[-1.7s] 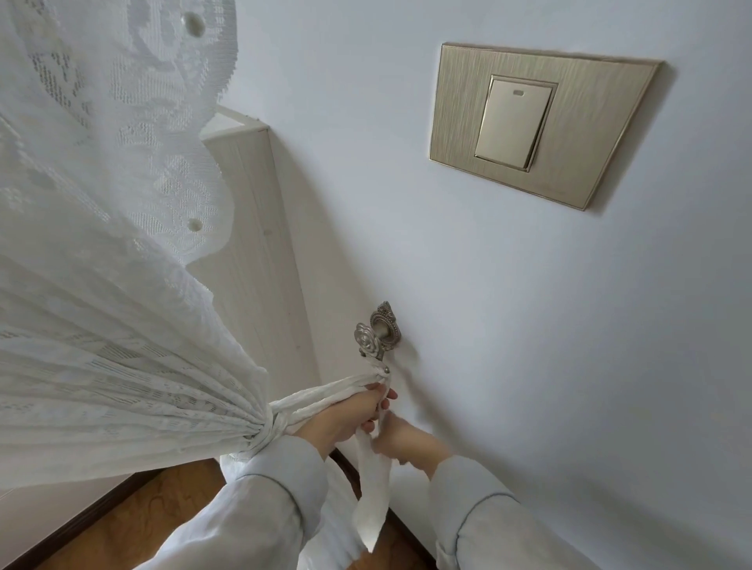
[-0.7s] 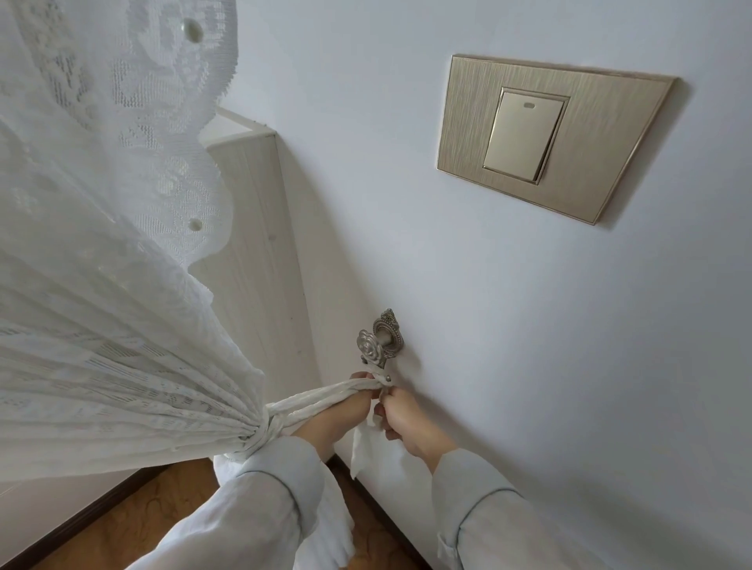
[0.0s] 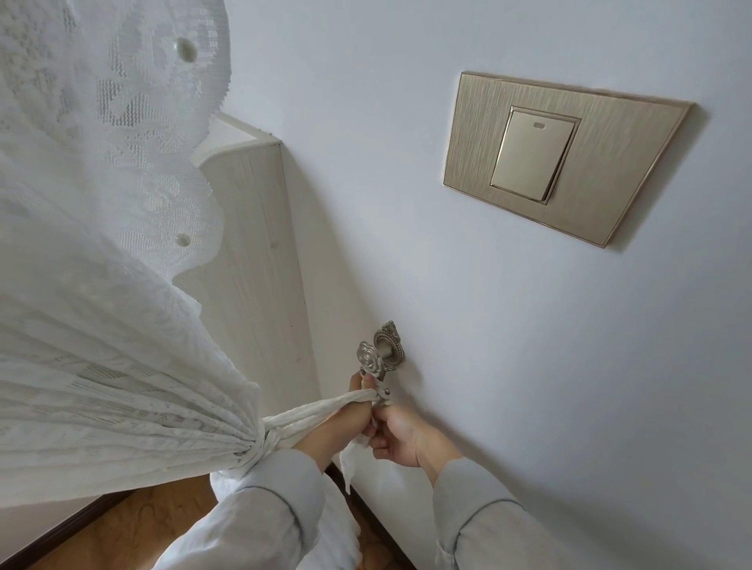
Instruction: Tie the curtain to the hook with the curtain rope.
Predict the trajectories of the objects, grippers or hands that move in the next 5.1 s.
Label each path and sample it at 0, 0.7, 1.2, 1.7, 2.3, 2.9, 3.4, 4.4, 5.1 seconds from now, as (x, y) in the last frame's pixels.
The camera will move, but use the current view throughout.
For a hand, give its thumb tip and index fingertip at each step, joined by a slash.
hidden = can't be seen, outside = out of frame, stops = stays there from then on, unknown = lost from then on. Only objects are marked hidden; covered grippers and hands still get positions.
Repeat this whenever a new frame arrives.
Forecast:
left hand: (370, 371)/(377, 385) (359, 392)/(361, 384) (367, 368)/(367, 356) (358, 376)/(366, 370) (359, 383)/(357, 386) (355, 386)/(362, 390) (357, 390)/(368, 393) (332, 369)/(331, 368) (352, 369)/(369, 375)
right hand: (371, 417)/(374, 422) (368, 407)/(351, 405) (363, 401)/(349, 395) (368, 401)/(358, 400) (371, 405)/(356, 404) (383, 405)/(380, 400) (357, 379)/(357, 398) (347, 393)/(354, 404) (360, 389)/(366, 386)

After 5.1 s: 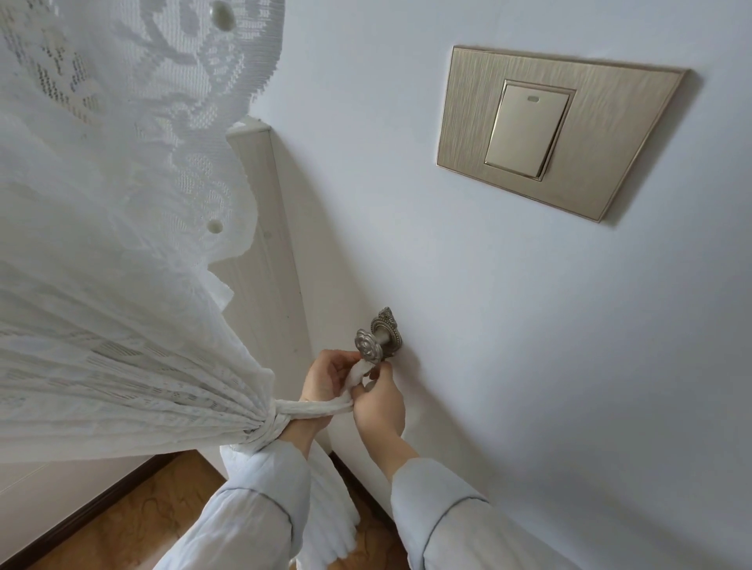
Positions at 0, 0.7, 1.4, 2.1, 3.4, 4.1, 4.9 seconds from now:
white fabric curtain rope: (343, 402) (351, 392) (362, 383) stops
left hand: (351, 357)/(367, 362) (351, 346)/(381, 364) (352, 341)/(389, 368) (351, 342)/(385, 368) (359, 364)/(374, 367) (378, 399)/(383, 403) (387, 382)/(398, 392)
right hand: (358, 377)/(365, 373) (385, 361)/(377, 387) (400, 354)/(373, 374) (401, 364)/(373, 377) (398, 415)/(392, 405) (390, 405)/(384, 414) (401, 434)/(378, 440)

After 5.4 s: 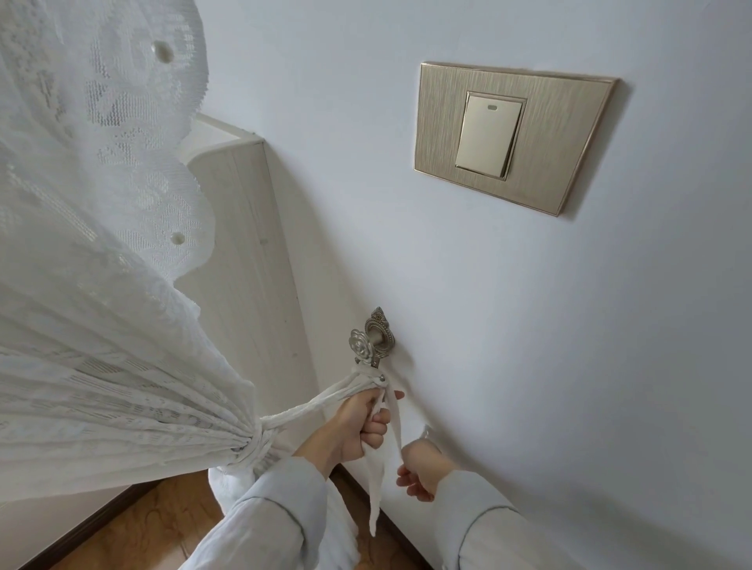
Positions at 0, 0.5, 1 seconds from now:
left hand: (379, 388)/(398, 398) (377, 390)/(386, 410) (365, 393)/(374, 408)
right hand: (409, 460)/(403, 475) (392, 399)/(383, 404) (402, 399)/(389, 400)

